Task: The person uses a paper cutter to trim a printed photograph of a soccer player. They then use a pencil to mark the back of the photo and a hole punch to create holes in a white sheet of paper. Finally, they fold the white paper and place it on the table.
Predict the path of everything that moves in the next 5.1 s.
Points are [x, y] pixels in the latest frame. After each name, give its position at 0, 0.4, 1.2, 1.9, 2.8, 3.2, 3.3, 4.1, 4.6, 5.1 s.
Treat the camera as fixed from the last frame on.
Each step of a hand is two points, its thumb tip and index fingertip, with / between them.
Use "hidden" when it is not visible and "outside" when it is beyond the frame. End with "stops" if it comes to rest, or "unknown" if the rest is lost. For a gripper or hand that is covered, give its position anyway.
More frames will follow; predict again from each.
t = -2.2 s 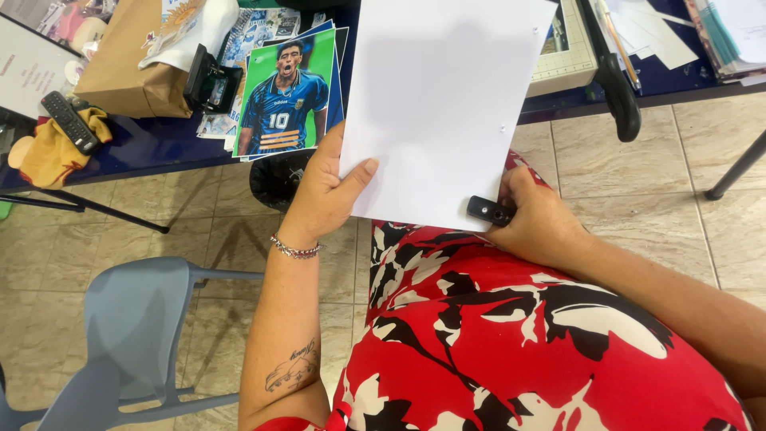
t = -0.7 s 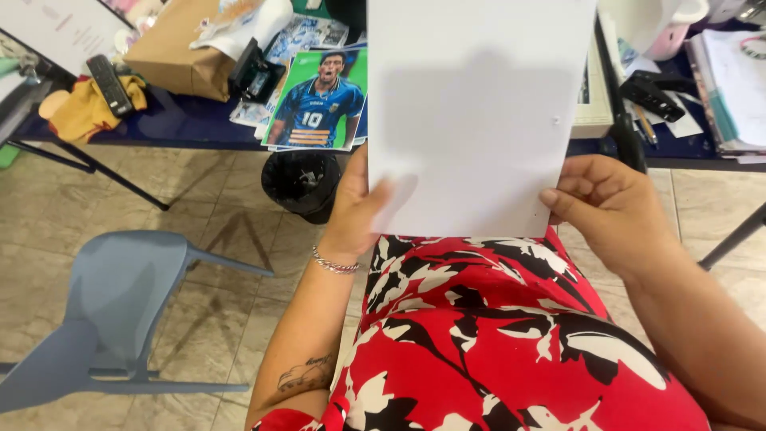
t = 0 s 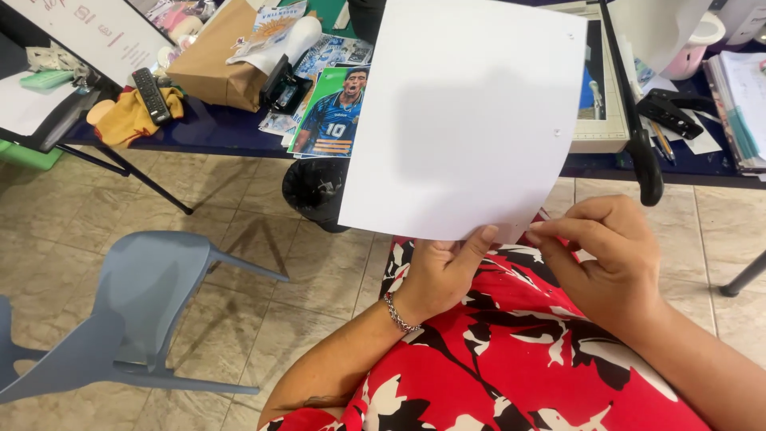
soccer player print with black jersey and white back: [464, 120] [483, 120] [478, 133] [484, 154] [480, 132] [569, 189] [546, 218] [550, 212] [521, 223] [517, 220]
left hand: [492, 233]/[504, 221] [503, 245]/[516, 222] [520, 250]/[513, 247] [512, 238]/[519, 236] [516, 265]/[523, 247] [516, 276]/[534, 255] [512, 265]/[528, 247] [511, 236]/[516, 219] [462, 203]/[464, 179] [476, 192]/[480, 171]
right hand: [531, 230]/[540, 226] [527, 232]/[534, 229] [538, 236]/[541, 231] [538, 237]/[543, 237] [530, 244]/[529, 247] [532, 262]/[550, 262] [526, 257]/[542, 256] [529, 240]/[532, 242] [611, 202]/[633, 214] [553, 214]/[580, 175]

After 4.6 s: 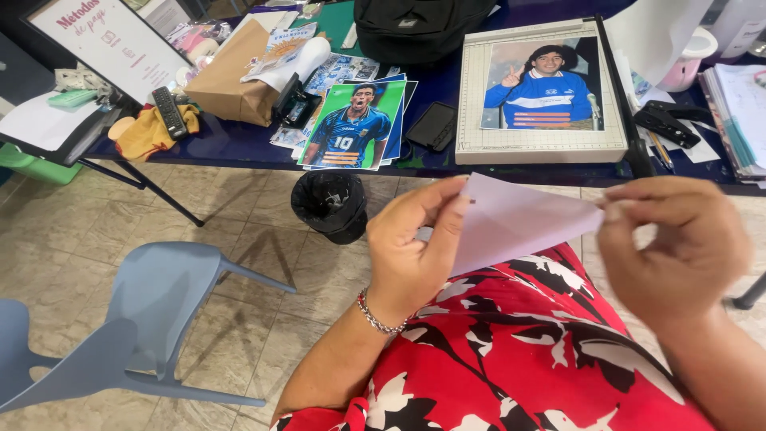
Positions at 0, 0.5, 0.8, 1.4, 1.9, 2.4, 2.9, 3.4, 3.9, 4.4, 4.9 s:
soccer player print with black jersey and white back: [517, 221] [514, 219] [541, 204] [580, 166] [565, 171] [569, 170] [575, 175] [575, 167] [572, 161] [563, 165] [570, 166]
left hand: [461, 203]/[463, 181] [474, 193]/[479, 174] [468, 226]/[484, 202] [498, 221]/[510, 203] [501, 229]/[516, 201] [505, 228]/[521, 210] [500, 217]/[518, 213] [503, 221]/[515, 210] [511, 211]/[517, 199] [490, 203]/[494, 190] [499, 207]/[504, 197]
right hand: [606, 203]/[626, 213] [548, 213]/[573, 176] [593, 177]/[625, 145] [518, 201]/[520, 206] [530, 204]/[529, 209] [528, 208]/[536, 211] [527, 210]/[534, 210] [532, 206]/[534, 210] [537, 212]/[541, 218] [600, 205]/[616, 201] [519, 211]/[523, 211]

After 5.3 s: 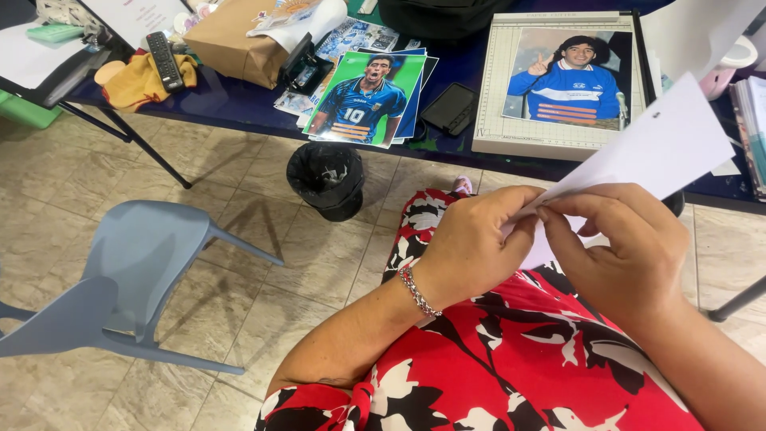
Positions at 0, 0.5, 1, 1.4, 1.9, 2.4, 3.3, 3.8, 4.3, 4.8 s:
soccer player print with black jersey and white back: [628, 165] [616, 166] [625, 168] [532, 241] [514, 248] [523, 250] [568, 236] [600, 223] [601, 225] [603, 201]
left hand: [523, 221]/[544, 208] [532, 224]/[555, 202] [534, 220]/[561, 201] [535, 195]/[542, 200] [557, 214]/[548, 201] [560, 207]/[546, 199] [553, 221]/[525, 205] [502, 192]/[505, 170] [513, 201]/[524, 176] [550, 232]/[569, 207]
right hand: [556, 197]/[556, 207] [567, 206]/[571, 210] [574, 197]/[569, 202] [577, 193]/[592, 184] [586, 201]/[583, 194] [587, 201]/[589, 194] [724, 150]/[716, 168] unknown

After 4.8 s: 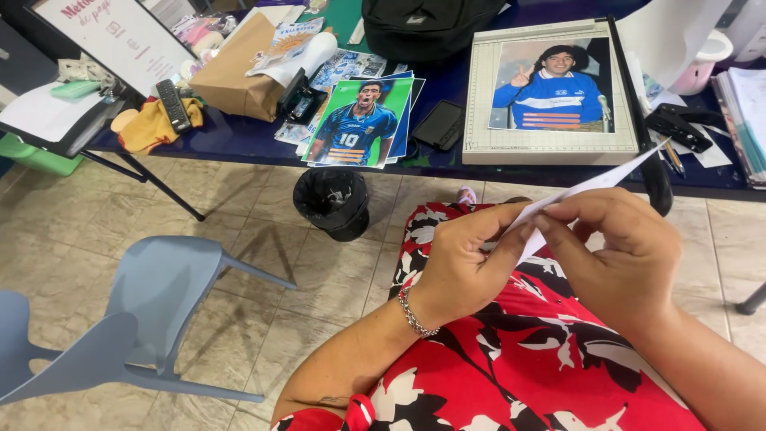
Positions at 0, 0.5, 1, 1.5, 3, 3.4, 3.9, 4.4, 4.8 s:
soccer player print with black jersey and white back: [574, 198] [571, 184] [587, 194] [606, 206] [548, 226] [548, 225] [561, 223] [524, 217] [555, 195]
left hand: [527, 231]/[542, 206] [522, 240]/[547, 216] [529, 243]/[545, 215] [530, 236]/[541, 238] [534, 232]/[550, 205] [531, 234]/[547, 214] [513, 225]/[528, 207] [450, 195]/[462, 182] [355, 209]/[390, 162]
right hand: [540, 218]/[554, 216] [544, 230]/[550, 226] [548, 227]/[551, 232] [550, 228]/[554, 236] [558, 213]/[561, 216] [560, 212]/[564, 215] [692, 173]/[677, 168] [729, 141]/[715, 115] [655, 179]/[651, 184]

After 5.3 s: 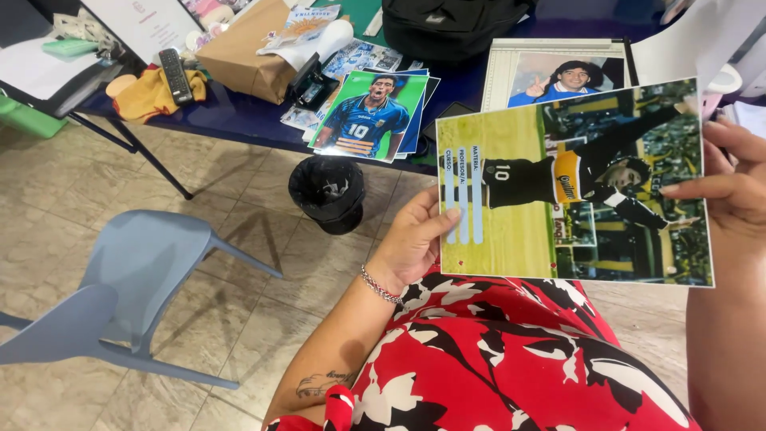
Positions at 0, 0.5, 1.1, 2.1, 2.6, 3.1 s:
soccer player print with black jersey and white back: [572, 186] [567, 180] [543, 136] [522, 182] [458, 186] [462, 196]
left hand: [455, 213]/[459, 190] [458, 214]/[459, 194] [456, 205]/[442, 184] [460, 213]/[469, 203] [410, 215]/[416, 206] [414, 218]/[422, 210]
right hand: [647, 191]/[673, 188] [649, 182]/[666, 173] [565, 207]/[579, 191] [622, 201]/[631, 155] unknown

